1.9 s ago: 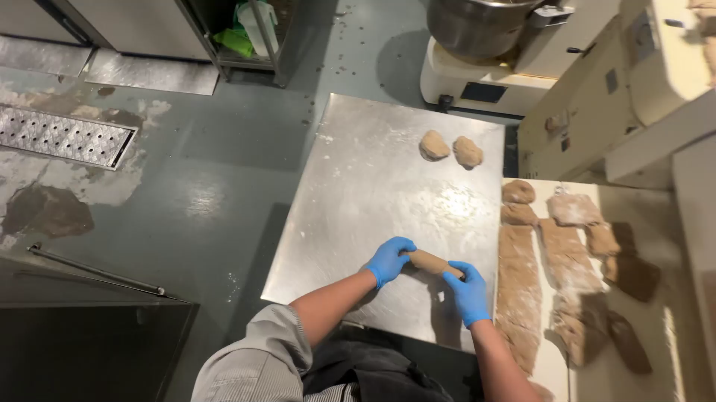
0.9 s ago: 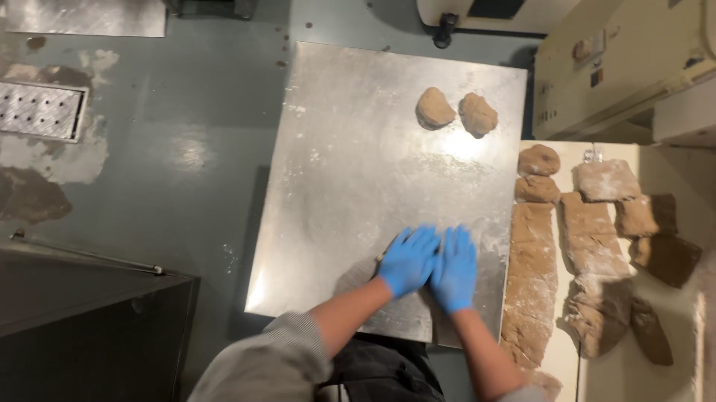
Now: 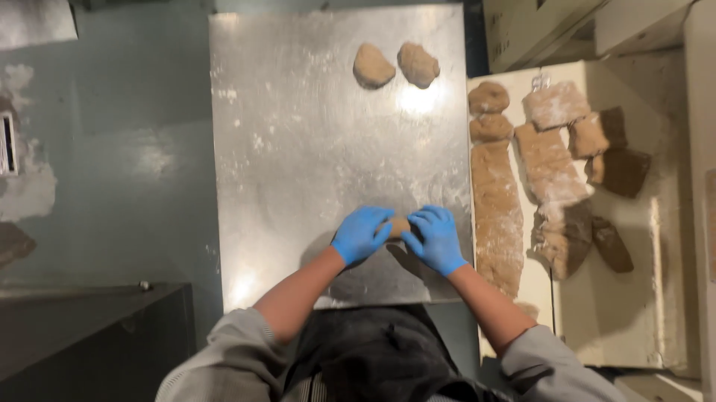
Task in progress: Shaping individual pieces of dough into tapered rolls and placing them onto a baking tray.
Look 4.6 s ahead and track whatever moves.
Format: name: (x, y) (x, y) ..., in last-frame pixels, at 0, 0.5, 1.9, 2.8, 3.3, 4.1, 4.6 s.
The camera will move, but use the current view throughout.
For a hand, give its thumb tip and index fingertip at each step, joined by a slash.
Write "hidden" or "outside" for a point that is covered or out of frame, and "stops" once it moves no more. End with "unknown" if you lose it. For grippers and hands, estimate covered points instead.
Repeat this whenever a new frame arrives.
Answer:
tapered dough roll: (397, 228) (396, 259) (401, 219) outside outside outside outside
left hand: (389, 224)/(394, 213) (386, 282)/(392, 234) (389, 234)/(392, 200) outside outside outside outside
right hand: (400, 235)/(407, 217) (399, 259)/(413, 224) (556, 320)/(563, 306) outside outside outside outside

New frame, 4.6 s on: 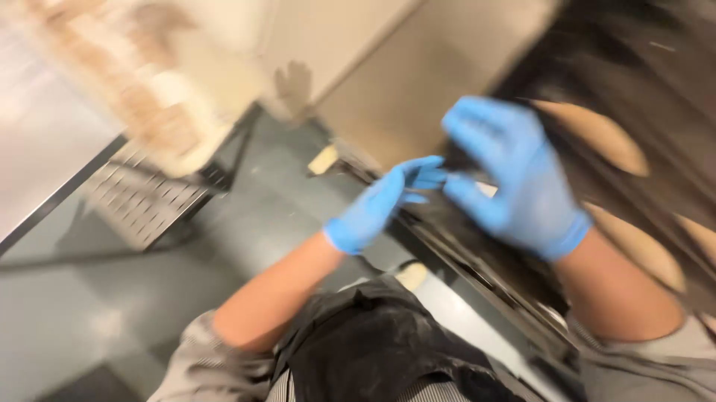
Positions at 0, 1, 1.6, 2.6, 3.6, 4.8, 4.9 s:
tapered dough roll: hidden outside hidden (49, 132) (58, 143) (353, 201) (411, 188)
left hand: (398, 176)/(432, 161) (47, 191)/(71, 183) (61, 130)/(51, 117) (36, 117)/(19, 115) (63, 171)/(53, 135) (328, 201)/(350, 178) (381, 191)/(404, 167)
right hand: (445, 187)/(438, 129) outside (7, 111)/(10, 100) (68, 125)/(72, 91) (77, 154)/(66, 119) (334, 223)/(362, 216) (389, 213)/(417, 197)

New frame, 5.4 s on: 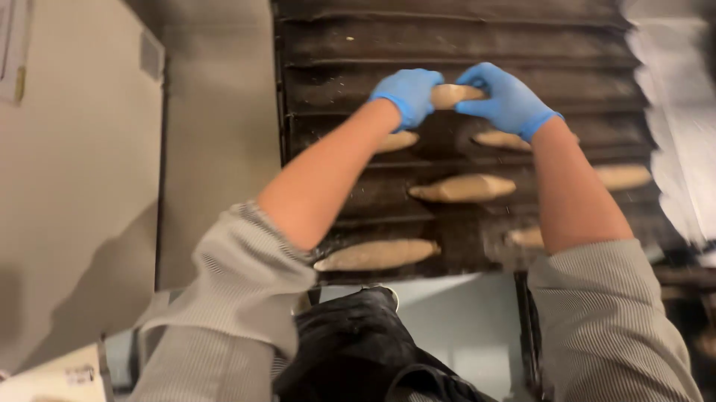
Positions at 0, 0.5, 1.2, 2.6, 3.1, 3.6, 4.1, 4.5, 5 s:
tapered dough roll: (454, 96) (418, 87) hidden hidden hidden hidden hidden hidden hidden
left hand: (421, 106)/(429, 98) (401, 107)/(390, 70) outside outside outside outside outside outside outside
right hand: (463, 107)/(462, 87) (413, 133)/(414, 66) outside outside outside outside outside outside outside

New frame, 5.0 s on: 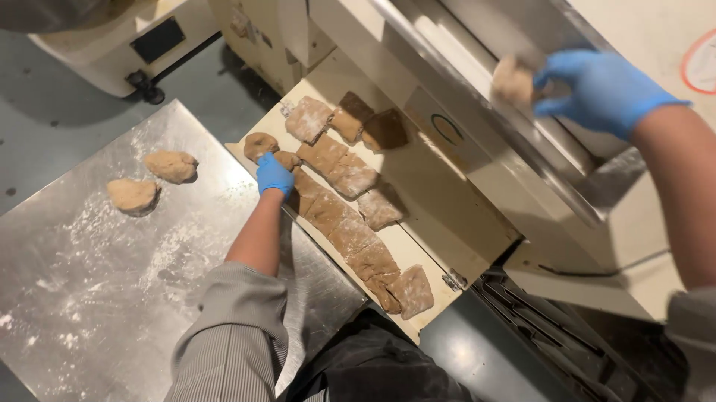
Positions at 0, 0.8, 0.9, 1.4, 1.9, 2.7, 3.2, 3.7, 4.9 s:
small dough lump: (286, 162) (400, 263) (406, 272) (488, 230) (508, 87) hidden hidden hidden hidden
round dough lump: (260, 145) (260, 145) (260, 145) (260, 145) (267, 150) (391, 318) (359, 372) (557, 90) hidden
flat dough piece: (385, 130) (385, 130) (385, 130) (385, 130) (385, 130) (385, 130) (385, 130) (385, 130) (393, 196)
left hand: (292, 169)/(272, 154) (387, 276)/(375, 244) (382, 293)/(376, 248) (358, 203)/(353, 176) (266, 146)/(255, 136) (379, 303)/(383, 271) (328, 337)/(335, 337) (296, 321)/(301, 294) (288, 323)/(295, 304)
right hand: (543, 100)/(555, 78) (392, 250)/(399, 228) (376, 268)/(384, 249) (480, 214)/(483, 194) (525, 93)/(528, 82) (391, 303)/(403, 290) (354, 382)/(369, 319) (561, 85)/(564, 98) (397, 178)/(408, 177)

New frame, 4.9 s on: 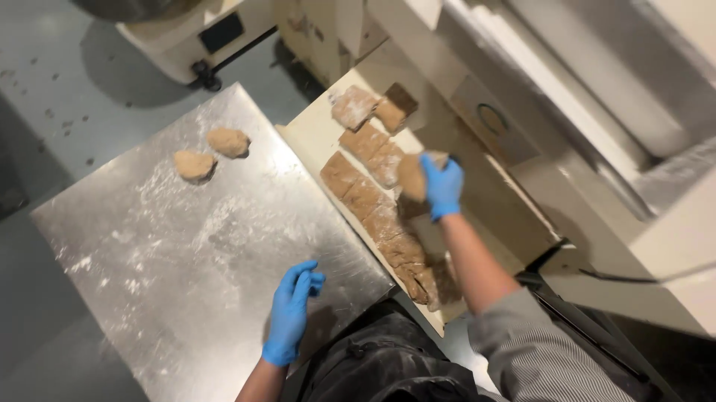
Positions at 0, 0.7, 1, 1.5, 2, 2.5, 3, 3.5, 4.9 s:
brown dough piece: hidden (465, 210) (465, 210) (432, 201) (359, 230) (300, 238) (221, 258) hidden (300, 285)
small dough lump: hidden hidden hidden hidden (395, 207) (339, 218) (379, 258) (327, 270) hidden
flat dough piece: (417, 175) (360, 346) (332, 294) (292, 292) (292, 292) (292, 292) (292, 292) (292, 292) (308, 295)
left hand: (310, 273)/(318, 260) (331, 303)/(350, 308) (306, 256)/(317, 271) (355, 236)/(343, 224) (377, 246)/(332, 204) (321, 247)/(288, 216) (193, 257)/(203, 256) (337, 277)/(316, 222) (306, 289)/(287, 286)
right hand: (423, 159)/(435, 160) (395, 323)/(361, 291) (365, 251)/(358, 232) (430, 173)/(436, 168) (382, 220)/(386, 189) (324, 252)/(334, 238) (388, 257)/(381, 248) (332, 253)/(318, 231) unknown

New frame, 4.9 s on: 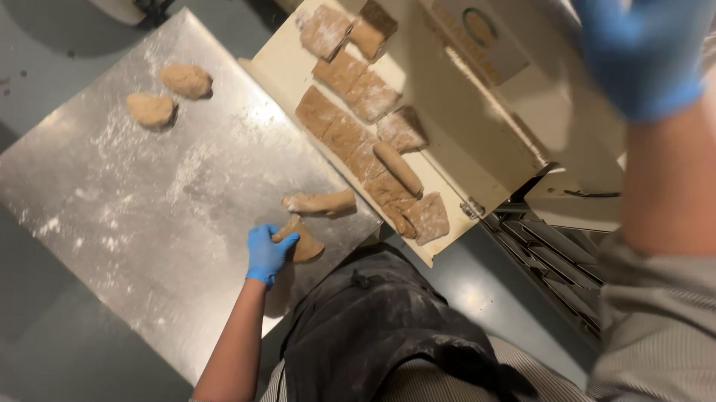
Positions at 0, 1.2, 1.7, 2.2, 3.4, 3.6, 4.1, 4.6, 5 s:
brown dough piece: (320, 203) (320, 203) (320, 203) (320, 203) (320, 203) (322, 203) (303, 216) (318, 235) (330, 250)
flat dough piece: (300, 240) (376, 306) (380, 219) (415, 171) hidden hidden (411, 143) stops
left hand: (298, 235)/(278, 233) (279, 282)/(344, 263) (405, 236)/(406, 196) (398, 183)/(392, 152) (259, 191)/(252, 182) (313, 210)/(304, 182) (275, 195)/(258, 177) (283, 194)/(253, 185) (336, 279)/(322, 246)

